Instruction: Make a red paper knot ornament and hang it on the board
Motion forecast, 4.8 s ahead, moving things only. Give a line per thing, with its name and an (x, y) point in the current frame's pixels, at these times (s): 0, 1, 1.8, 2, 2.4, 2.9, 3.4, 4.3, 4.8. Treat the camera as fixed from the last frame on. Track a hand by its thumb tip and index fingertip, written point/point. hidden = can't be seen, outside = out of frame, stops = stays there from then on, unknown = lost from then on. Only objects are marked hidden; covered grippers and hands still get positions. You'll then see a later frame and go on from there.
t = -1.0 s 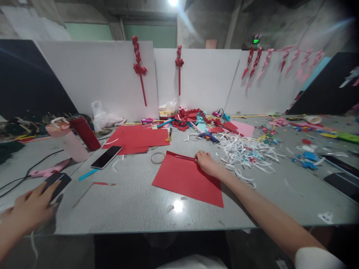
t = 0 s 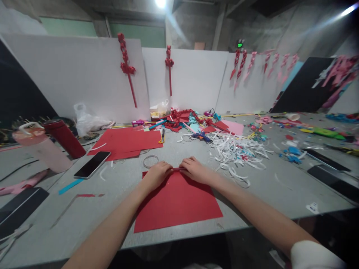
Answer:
left hand: (172, 170)/(172, 172) (172, 170)/(174, 172) (172, 171)/(175, 173) (170, 171)/(173, 174) (169, 171)/(173, 174) (165, 170)/(168, 174) (164, 173)/(166, 176) (164, 171)/(165, 173) (164, 169)/(164, 174)
right hand: (180, 171)/(180, 171) (181, 170)/(181, 170) (182, 169)/(183, 171) (183, 170)/(184, 171) (184, 169)/(185, 171) (188, 168)/(187, 170) stops

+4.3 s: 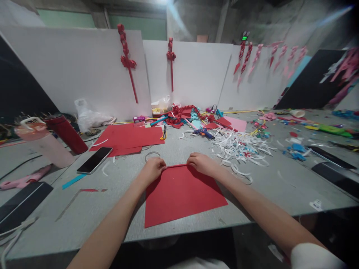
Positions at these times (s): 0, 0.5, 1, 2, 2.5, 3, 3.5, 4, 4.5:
red paper sheet with a folded edge: (182, 192) (183, 192) (183, 192) (182, 189) (182, 188) (182, 188) (182, 194) (179, 200) (183, 201)
left hand: (166, 167)/(166, 169) (166, 165)/(166, 170) (163, 169)/(162, 171) (163, 165)/(165, 167) (163, 166)/(164, 167) (162, 167)/(163, 168) (171, 170)/(172, 172) (170, 169)/(170, 173) (174, 170)/(174, 175)
right hand: (191, 163)/(188, 165) (191, 163)/(190, 166) (191, 163)/(190, 166) (192, 162)/(190, 165) (191, 162)/(190, 164) (191, 162)/(191, 164) (189, 165)/(190, 168) (185, 169)/(186, 170) (181, 170)/(180, 171)

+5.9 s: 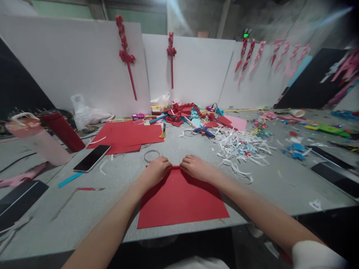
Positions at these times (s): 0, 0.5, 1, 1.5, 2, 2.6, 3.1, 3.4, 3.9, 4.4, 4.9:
red paper sheet with a folded edge: (181, 195) (181, 196) (183, 195) (183, 193) (183, 199) (179, 207) (181, 207) (181, 205) (183, 208) (182, 208) (180, 202)
left hand: (168, 167)/(171, 171) (168, 168)/(172, 170) (169, 168)/(173, 169) (169, 167)/(170, 171) (172, 164)/(166, 174) (170, 171)/(157, 179) (171, 174)/(163, 181) (171, 174)/(165, 181) (172, 176)/(165, 183) (171, 177)/(166, 181) (168, 173)/(170, 178)
right hand: (181, 168)/(183, 169) (179, 168)/(180, 168) (182, 167)/(181, 167) (182, 167)/(182, 167) (181, 169)/(178, 168) (179, 171)/(174, 169) (179, 170)/(176, 169) stops

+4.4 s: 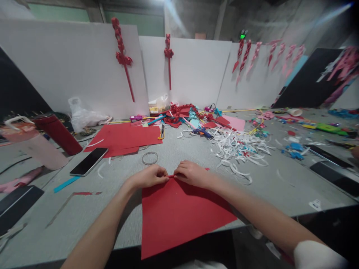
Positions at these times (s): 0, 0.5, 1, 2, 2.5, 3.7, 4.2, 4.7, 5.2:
red paper sheet with a folded edge: (181, 211) (179, 205) (178, 201) (179, 201) (179, 201) (179, 200) (178, 199) stops
left hand: (169, 179)/(165, 184) (166, 175)/(169, 180) (165, 173)/(166, 180) (163, 174)/(166, 179) (169, 173)/(167, 179) (169, 172)/(169, 178) (167, 174)/(170, 176) (167, 171)/(169, 172) (164, 170)/(167, 174)
right hand: (175, 177)/(175, 176) (175, 174)/(174, 173) (180, 173)/(178, 173) stops

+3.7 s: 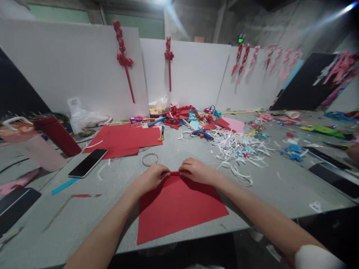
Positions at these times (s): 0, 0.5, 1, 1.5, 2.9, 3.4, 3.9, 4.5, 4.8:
left hand: (169, 174)/(169, 180) (167, 176)/(171, 178) (167, 172)/(169, 174) (164, 172)/(167, 176) (163, 170)/(166, 174) stops
right hand: (181, 174)/(179, 173) (181, 174)/(180, 173) (181, 172)/(179, 172) (180, 172)/(180, 173) (181, 168)/(178, 172) (185, 169)/(181, 171) (188, 169)/(185, 171) stops

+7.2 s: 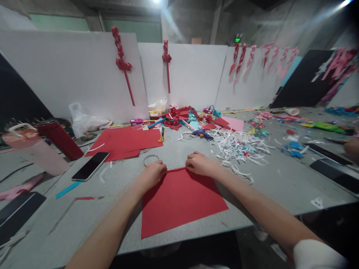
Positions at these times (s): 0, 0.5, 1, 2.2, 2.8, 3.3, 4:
red paper sheet with a folded edge: (181, 197) (180, 197) (179, 198) (179, 198) (180, 194) (180, 196) (180, 206)
left hand: (164, 171)/(166, 175) (161, 171)/(165, 173) (159, 172)/(164, 175) (165, 173)/(166, 175) (163, 170)/(165, 172) (161, 171)/(161, 173) (172, 177)/(171, 183)
right hand: (188, 167)/(189, 170) (187, 167)/(188, 167) (187, 168)/(188, 169) (188, 170)/(189, 171) (191, 169)/(191, 171) (191, 170)/(191, 171) (189, 174)/(189, 176)

